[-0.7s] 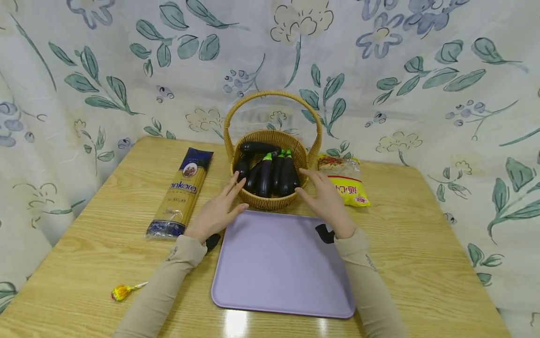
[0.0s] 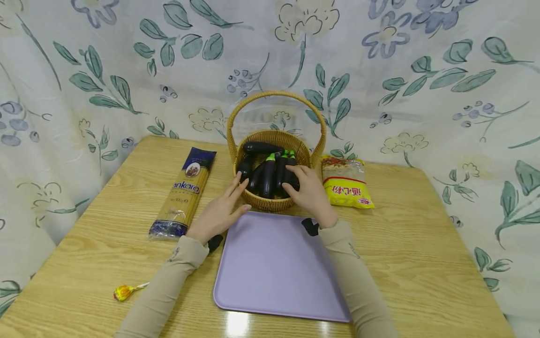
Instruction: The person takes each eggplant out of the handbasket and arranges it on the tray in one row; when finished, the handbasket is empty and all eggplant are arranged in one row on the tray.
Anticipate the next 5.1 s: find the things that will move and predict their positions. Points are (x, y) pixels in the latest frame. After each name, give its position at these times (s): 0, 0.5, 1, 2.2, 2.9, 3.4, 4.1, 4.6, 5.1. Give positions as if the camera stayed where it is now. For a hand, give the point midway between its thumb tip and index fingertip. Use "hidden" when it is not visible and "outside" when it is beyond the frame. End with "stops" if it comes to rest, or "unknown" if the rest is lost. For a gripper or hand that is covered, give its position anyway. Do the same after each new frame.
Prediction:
dark purple eggplant with green stem: (291, 173) (287, 174) (284, 172) (282, 168) (283, 165) (286, 173) (280, 201) (273, 217) (255, 235)
right hand: (279, 176) (272, 175) (272, 171) (273, 162) (276, 159) (279, 166) (272, 183) (266, 195) (248, 212)

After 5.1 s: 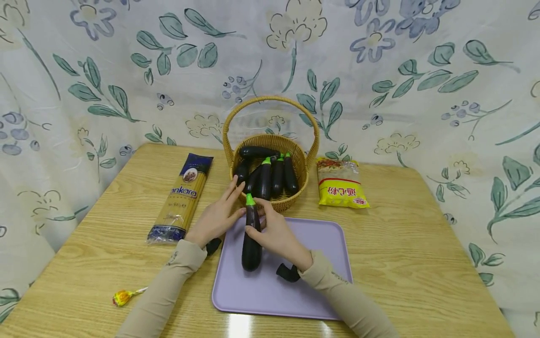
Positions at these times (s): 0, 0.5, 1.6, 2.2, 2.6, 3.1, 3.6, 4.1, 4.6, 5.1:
dark purple eggplant with green stem: (251, 236) (243, 245) (230, 257) stops
right hand: (245, 213) (237, 222) (230, 233) (235, 242) (237, 236) (258, 197) (266, 174) (263, 172) (260, 172) (257, 171)

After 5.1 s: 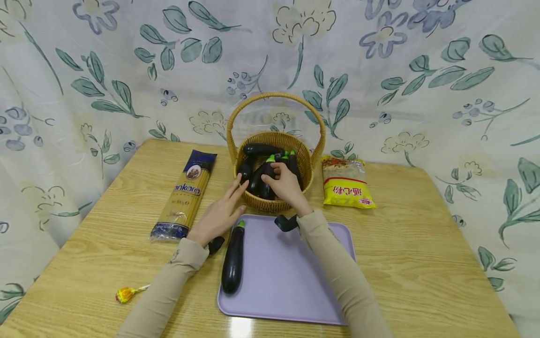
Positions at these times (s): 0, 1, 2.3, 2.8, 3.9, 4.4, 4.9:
dark purple eggplant with green stem: (267, 179) (259, 173) (265, 167) (269, 166) (269, 179) (270, 184) (269, 192)
right hand: (261, 170) (253, 169) (262, 158) (265, 158) (265, 169) (266, 174) (266, 181)

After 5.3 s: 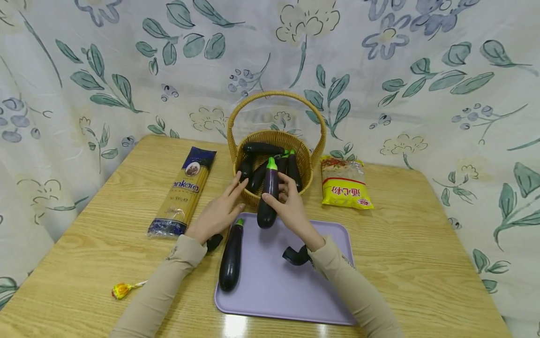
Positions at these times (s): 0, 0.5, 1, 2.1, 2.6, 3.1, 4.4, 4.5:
dark purple eggplant with green stem: (269, 194) (268, 203) (267, 213) (258, 237) (256, 244) (255, 252) (251, 256) (251, 257)
right hand: (265, 183) (265, 191) (263, 200) (247, 224) (244, 230) (242, 236) (247, 233) (249, 230)

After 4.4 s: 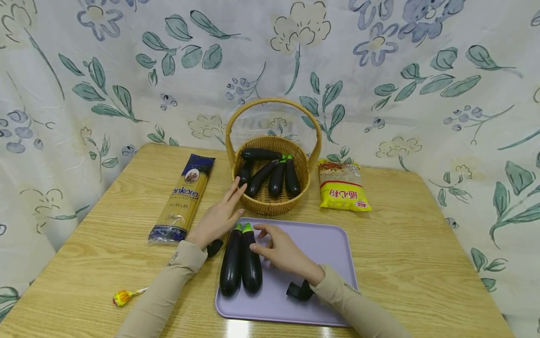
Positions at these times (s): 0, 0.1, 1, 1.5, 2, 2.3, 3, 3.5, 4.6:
right hand: (246, 236) (248, 233) (273, 178) (278, 160) (284, 154) (286, 152) (283, 154) (282, 164) (275, 168)

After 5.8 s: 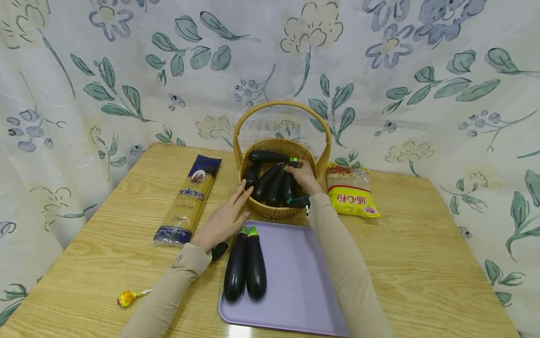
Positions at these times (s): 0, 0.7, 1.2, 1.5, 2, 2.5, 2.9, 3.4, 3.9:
dark purple eggplant with green stem: (289, 183) (289, 180) (286, 182) (285, 183) (284, 190) (284, 197) (284, 203) (283, 209) (282, 217)
right hand: (287, 163) (288, 157) (285, 157) (283, 158) (280, 164) (280, 170) (278, 175) (277, 182) (275, 190)

